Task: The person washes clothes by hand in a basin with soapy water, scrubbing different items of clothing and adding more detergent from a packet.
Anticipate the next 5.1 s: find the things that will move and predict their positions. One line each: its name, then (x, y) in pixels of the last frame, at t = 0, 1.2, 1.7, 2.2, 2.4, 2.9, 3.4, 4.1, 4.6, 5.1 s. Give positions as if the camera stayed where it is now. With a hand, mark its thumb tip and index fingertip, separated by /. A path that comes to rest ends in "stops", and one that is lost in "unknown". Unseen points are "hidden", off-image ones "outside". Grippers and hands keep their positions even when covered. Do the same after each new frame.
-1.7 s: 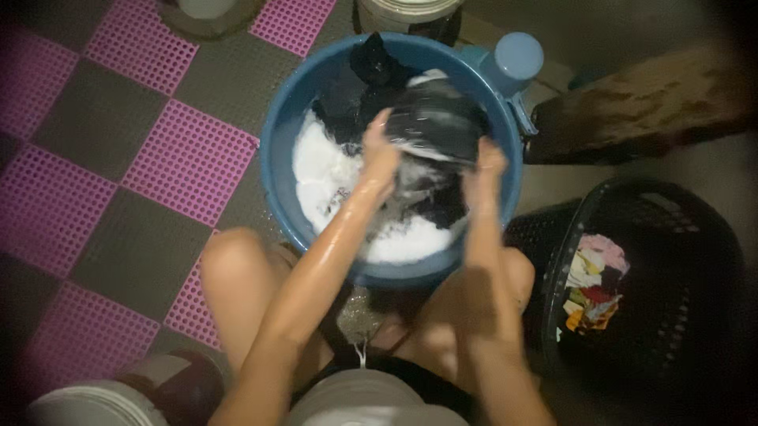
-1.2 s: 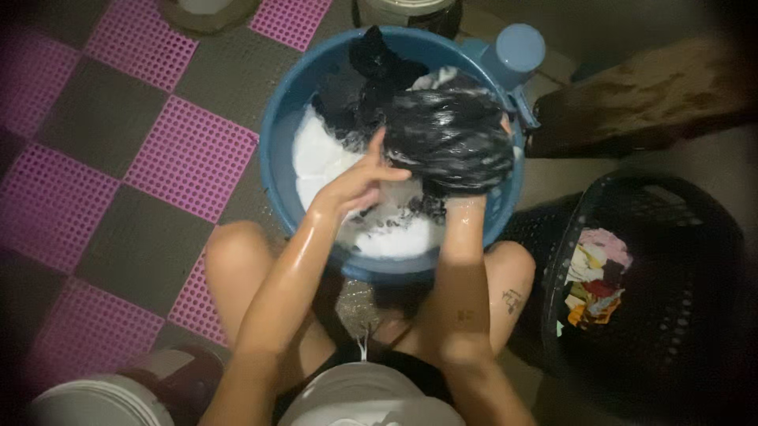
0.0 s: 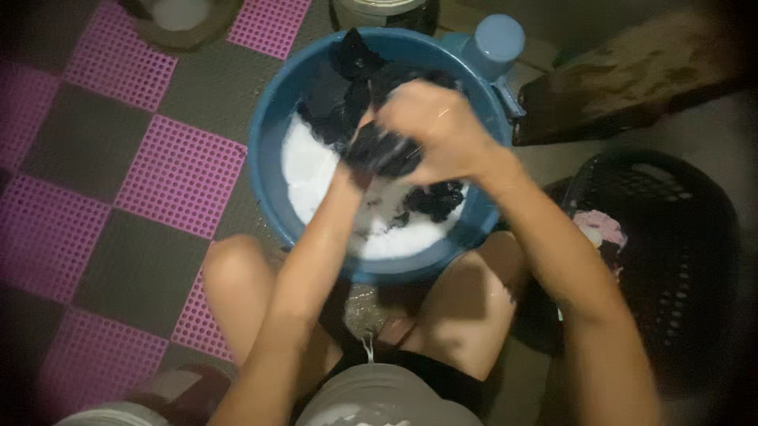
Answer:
black garment: (388, 140) (437, 146) (437, 180) (664, 204) (646, 244) hidden hidden hidden hidden hidden
blue garment: hidden hidden (473, 126) (473, 126) (473, 126) (444, 135) (443, 143) (399, 155) (411, 109) (431, 160)
bar of soap: hidden hidden (482, 147) (482, 147) (482, 147) (451, 152) (451, 153) (451, 154) (501, 107) (534, 95)
left hand: (387, 117)/(400, 102) (471, 190)/(484, 189) (468, 224)/(471, 222) (622, 230)/(643, 222) (605, 183)/(612, 172) (401, 175)/(404, 156) (396, 189)/(405, 179) (354, 106)/(355, 117) (409, 105)/(401, 80) (418, 137)/(426, 149)
right hand: (387, 167)/(393, 121) (430, 104)/(432, 99) (415, 148)/(427, 138) (711, 184)/(711, 179) (714, 193)/(729, 189) (452, 156)/(452, 144) (431, 154)/(436, 140) (434, 160)/(436, 154) (474, 111)/(469, 76) (507, 93)/(505, 76)

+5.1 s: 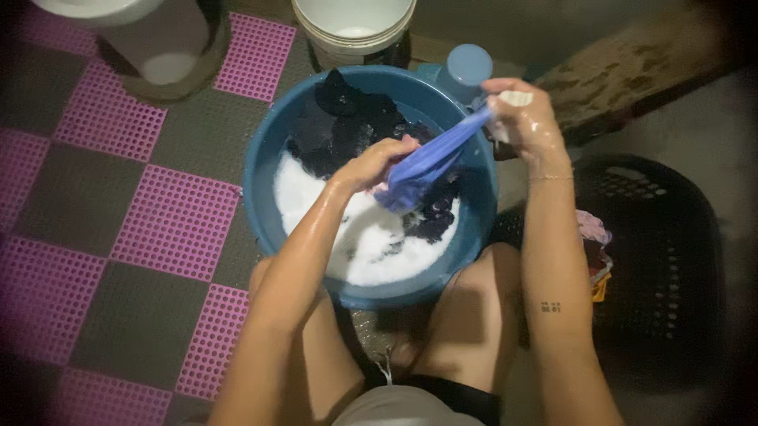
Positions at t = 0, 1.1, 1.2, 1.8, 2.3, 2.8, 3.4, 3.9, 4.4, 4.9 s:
blue garment: (426, 166) (390, 112) (401, 137) (412, 114) (395, 112) (378, 138) (426, 140) (398, 141) (387, 128) (415, 163)
bar of soap: (513, 101) (398, 129) (416, 99) hidden hidden hidden hidden hidden hidden (437, 193)
left hand: (413, 147)/(421, 158) (357, 106)/(407, 102) (374, 106)/(416, 98) (364, 107)/(413, 102) (356, 113)/(388, 101) (385, 125)/(407, 118) (401, 124)/(427, 119) (401, 137)/(400, 141) (408, 164)/(397, 141) (426, 157)/(424, 151)
right hand: (490, 102)/(486, 88) (388, 142)/(389, 121) (416, 99)/(419, 79) (373, 105)/(403, 92) (361, 143)/(366, 115) (385, 93)/(393, 76) (434, 131)/(427, 132) (431, 132)/(410, 130) (404, 133)/(406, 133) (452, 142)/(436, 126)

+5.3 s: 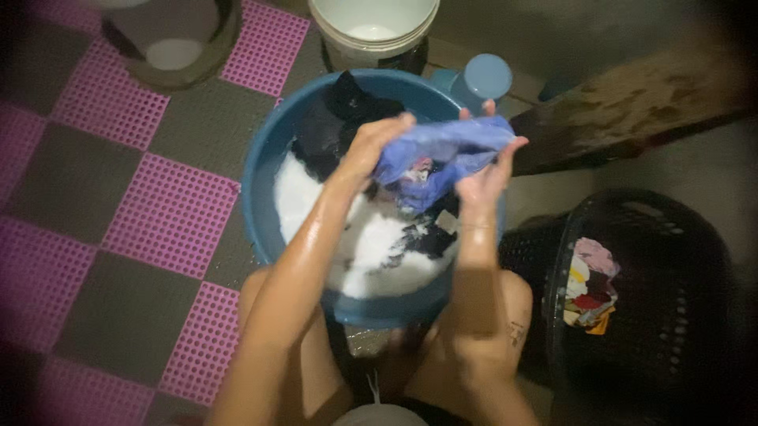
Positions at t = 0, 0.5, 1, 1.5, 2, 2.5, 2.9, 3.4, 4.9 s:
blue garment: (441, 154) (401, 172) (399, 178) (421, 158) (410, 150) (406, 149) (434, 159) (388, 166) (447, 161)
left hand: (407, 130)/(417, 141) (417, 145)/(417, 152) (400, 139)/(395, 142) (398, 127)/(406, 135) (403, 147)/(405, 155) (406, 144)/(408, 146) (384, 126)/(390, 122) (392, 135)/(390, 138) (383, 122)/(388, 140)
right hand: (514, 136)/(484, 124) (392, 137)/(402, 141) (410, 156)/(406, 159) (463, 126)/(440, 136) (427, 103)/(421, 126) (411, 115)/(413, 133) (487, 139)/(483, 146) (386, 163)/(381, 159) (518, 153)/(473, 137)

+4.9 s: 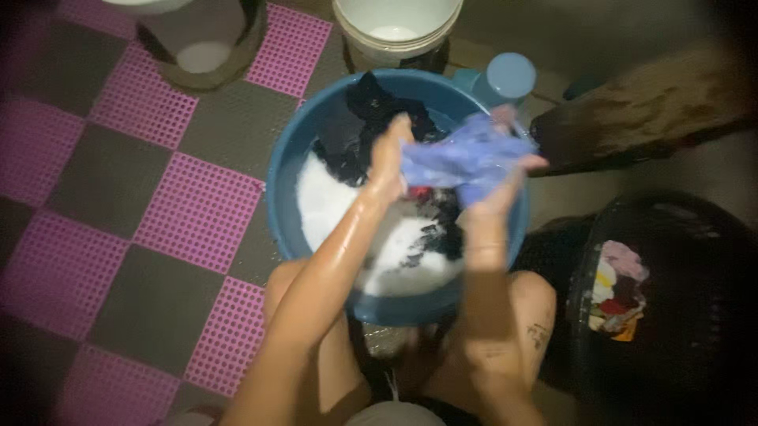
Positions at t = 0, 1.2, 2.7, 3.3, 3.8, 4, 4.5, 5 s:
blue garment: (467, 159) (437, 157) (458, 150) (623, 271) stops
bar of soap: (457, 216) (457, 216) hidden hidden hidden hidden (515, 150) (412, 244)
gray garment with red band: hidden hidden hidden hidden (455, 177) (457, 184) (450, 149) (403, 201)
left hand: (403, 120)/(408, 137) (423, 148)/(427, 153) (454, 124)/(453, 122) (505, 164)/(513, 160) (456, 173)/(451, 160) (447, 178)/(447, 162) (457, 118)/(458, 132) (426, 147)/(435, 144)
right hand: (540, 149)/(494, 133) (440, 139)/(437, 146) (477, 123)/(473, 143) (518, 195)/(516, 184) (446, 202)/(456, 187) (443, 195)/(449, 180) (480, 146)/(483, 135) (391, 242)/(388, 238)

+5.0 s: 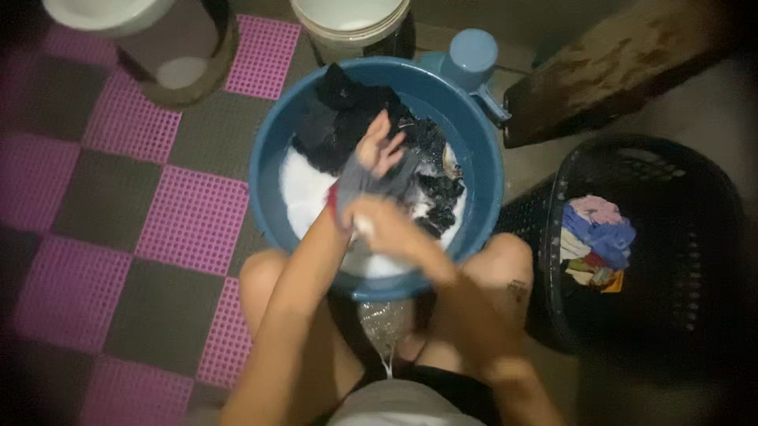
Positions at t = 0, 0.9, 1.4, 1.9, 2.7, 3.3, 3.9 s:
bar of soap: (362, 224) (354, 212) (374, 175) (393, 139) (391, 144) (391, 148) hidden
gray garment with red band: (373, 187) (360, 168) (380, 209) (370, 198) (383, 166) (363, 202) (376, 198)
left hand: (387, 131)/(398, 127) (328, 127)/(370, 118) (361, 149)/(399, 144) (368, 149)/(397, 135) (354, 148)/(383, 142) (373, 146)/(389, 130) (365, 152)/(385, 134)
right hand: (355, 226)/(351, 222) (341, 220)/(340, 205) (403, 127)/(409, 119) (388, 137)/(400, 117) (331, 184)/(362, 159) (372, 179)/(377, 174) (355, 155)/(364, 157)

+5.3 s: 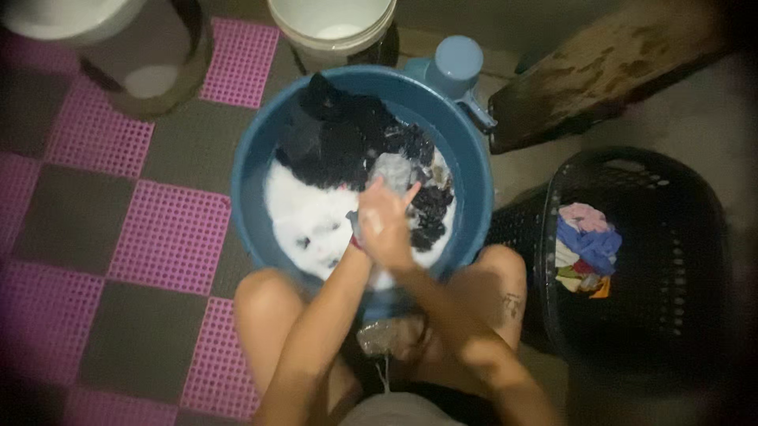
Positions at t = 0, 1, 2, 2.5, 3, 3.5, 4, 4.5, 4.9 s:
gray garment with red band: (388, 180) (421, 201) (395, 200) (395, 193) (429, 213) (417, 198) (397, 194) (393, 182) (377, 187)
left hand: (377, 178)/(400, 165) (406, 172)/(424, 164) (411, 172)/(420, 162) (372, 185)/(379, 176) (412, 167)/(414, 171) (418, 158)/(416, 171) (401, 164)/(415, 173) (373, 137)/(380, 136) (397, 163)/(408, 162)
right hand: (366, 213)/(360, 199) (462, 153)/(448, 143) (431, 159)/(434, 149) (462, 171)/(457, 177) (413, 166)/(416, 174) (444, 206)/(434, 171) (385, 156)/(389, 178) (444, 169)/(424, 170) (396, 143)/(395, 167)

